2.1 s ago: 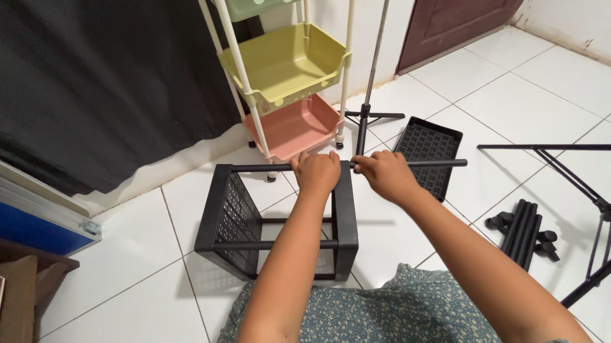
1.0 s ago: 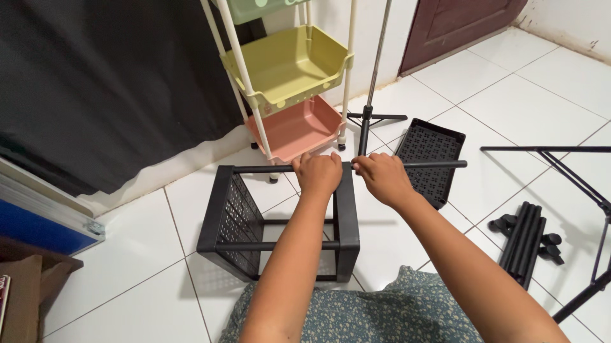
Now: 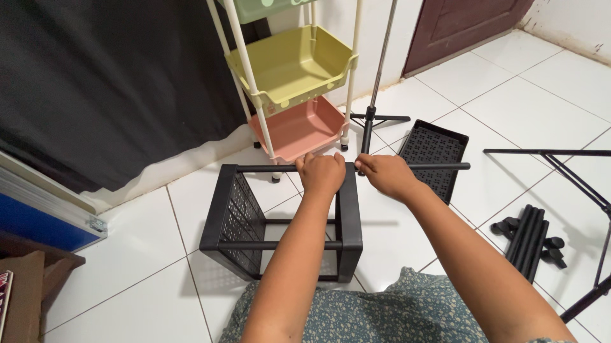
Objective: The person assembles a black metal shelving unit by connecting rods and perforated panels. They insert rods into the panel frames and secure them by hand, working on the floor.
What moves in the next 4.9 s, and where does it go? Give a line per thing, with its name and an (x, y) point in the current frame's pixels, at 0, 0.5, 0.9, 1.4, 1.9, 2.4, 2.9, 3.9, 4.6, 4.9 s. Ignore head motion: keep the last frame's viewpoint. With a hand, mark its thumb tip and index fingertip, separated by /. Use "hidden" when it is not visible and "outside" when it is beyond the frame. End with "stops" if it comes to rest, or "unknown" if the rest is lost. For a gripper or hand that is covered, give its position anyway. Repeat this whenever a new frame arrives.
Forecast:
right hand: (358, 163)/(361, 168) (358, 163)/(361, 168) (357, 163)/(362, 168) (358, 173)/(360, 162) (358, 169)/(359, 163) (359, 169)/(359, 164) (358, 167)/(359, 164) (360, 167)/(357, 166) (357, 176)/(358, 165) (358, 170)/(359, 165)

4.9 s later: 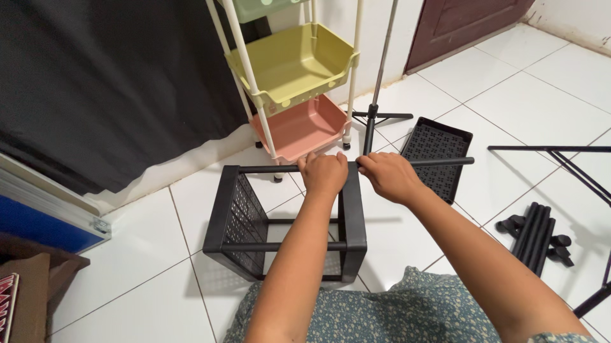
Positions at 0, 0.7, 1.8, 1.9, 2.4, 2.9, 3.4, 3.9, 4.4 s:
black rod: (417, 163) (419, 164) (421, 163) (421, 163) (421, 163) (421, 163) (424, 163) (434, 166) (477, 162)
left hand: (339, 153)/(332, 169) (339, 153)/(332, 169) (338, 153)/(332, 170) (339, 153)/(333, 170) (338, 154)/(332, 170) (337, 154)/(331, 170) (338, 154)/(332, 169) (338, 155)/(334, 165) (426, 162)/(419, 166)
right hand: (360, 170)/(362, 164) (362, 169)/(360, 163) (360, 166)/(359, 167) (359, 165)/(359, 167) (359, 164)/(359, 167) (359, 165)/(359, 167) (356, 163)/(362, 169) (374, 172)/(380, 170) (429, 188)/(423, 179)

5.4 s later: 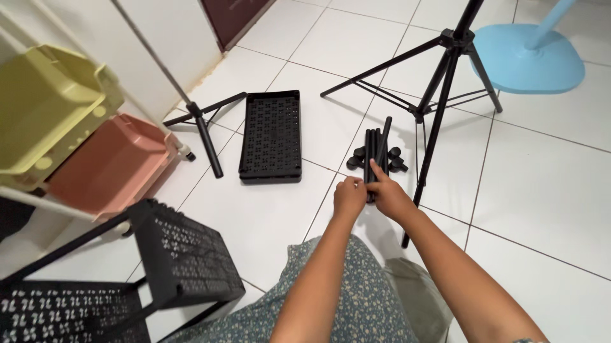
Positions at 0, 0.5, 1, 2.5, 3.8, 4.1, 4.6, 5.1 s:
black shelf frame with perforated panels: (119, 281) (119, 281) (119, 281) (123, 270) (172, 223) stops
black rod: (381, 156) (383, 168) (387, 164) (370, 183) stops
black rod: (100, 333) (100, 333) (100, 333) (100, 333) (130, 268) stops
left hand: (361, 180)/(359, 180) (361, 188)/(361, 189) (356, 188)/(357, 184) (160, 225)/(148, 236) (215, 220)/(207, 216) stops
right hand: (378, 195)/(364, 189) (387, 202)/(374, 197) (373, 187)/(364, 179) (190, 221)/(184, 198) (214, 184)/(196, 180) stops

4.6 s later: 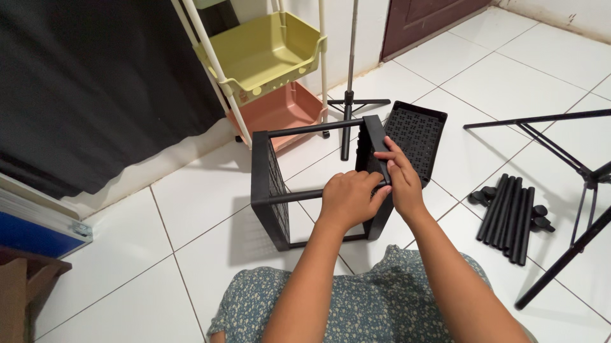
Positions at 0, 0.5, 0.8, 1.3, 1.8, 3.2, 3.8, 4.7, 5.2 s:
black shelf frame with perforated panels: (319, 184) (319, 185) (320, 185) (320, 185) (320, 185) (319, 186) (319, 184) (328, 180) (334, 181)
left hand: (389, 190)/(378, 184) (389, 190)/(378, 187) (390, 191)/(378, 189) (390, 189)/(375, 186) (391, 189)/(375, 186) (395, 193)/(369, 195) (395, 193)/(371, 192) (255, 160)/(255, 168) (258, 161)/(262, 167)
right hand: (392, 164)/(376, 157) (392, 164)/(377, 158) (392, 164)/(377, 158) (392, 164)/(377, 158) (393, 164)/(377, 158) (394, 166)/(377, 161) (385, 163)/(371, 160) (304, 193)/(306, 183) (263, 211)/(276, 199)

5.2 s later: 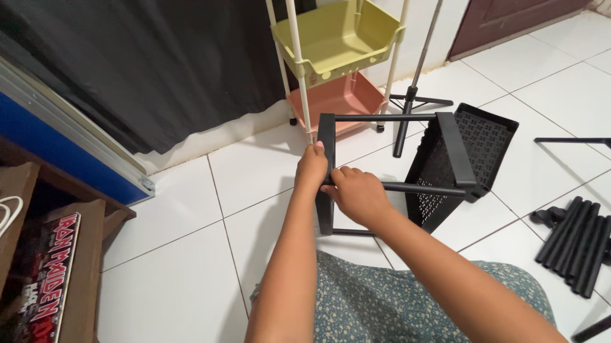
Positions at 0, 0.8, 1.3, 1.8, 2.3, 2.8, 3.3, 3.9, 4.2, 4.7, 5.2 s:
black rod: (396, 187) (402, 177) (411, 151) (474, 150) (610, 166) outside (586, 255) (595, 252) (607, 255) hidden hidden
left hand: (318, 142)/(319, 149) (320, 142)/(320, 148) (322, 143)/(310, 142) (448, 146)/(463, 165) (587, 192)/(595, 212) (602, 249)/(599, 259) (562, 262)/(554, 265) (552, 259)/(550, 259) (543, 248)/(543, 244) (537, 193)/(548, 183) (450, 162)/(458, 146)
right hand: (323, 190)/(336, 181) (325, 189)/(340, 182) (342, 197)/(361, 185) (442, 206)/(449, 196) (556, 242)/(564, 231) (600, 268)/outside (572, 290)/(592, 276) (573, 277)/(583, 262) (568, 259)/(569, 245) (553, 203)/(548, 187) (445, 163)/(463, 139)

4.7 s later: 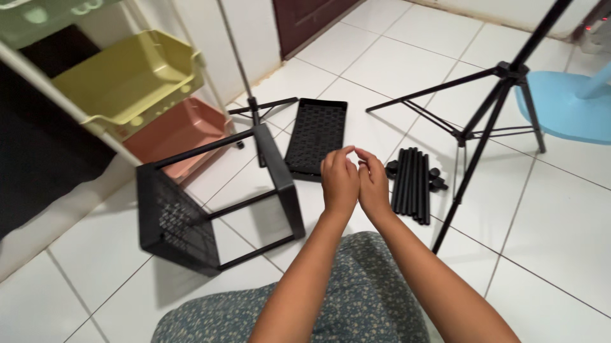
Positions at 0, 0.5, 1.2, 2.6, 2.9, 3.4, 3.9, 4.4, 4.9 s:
black shelf frame with perforated panels: (220, 200) (223, 205) (240, 211) (250, 204) stops
left hand: (348, 161)/(352, 150) (265, 166)/(265, 150) (221, 162)/(216, 150) (205, 167)/(195, 165) (205, 167)/(195, 163) (205, 168)/(194, 163) (202, 167)/(193, 163) (203, 167)/(194, 164) (261, 153)/(249, 149)
right hand: (363, 164)/(357, 152) (271, 165)/(278, 137) (280, 179)/(283, 149) (259, 146)/(257, 139) (261, 145)/(266, 139) (262, 145)/(264, 139) (259, 145)/(262, 140) (260, 144)/(264, 140) (280, 129)/(279, 131)

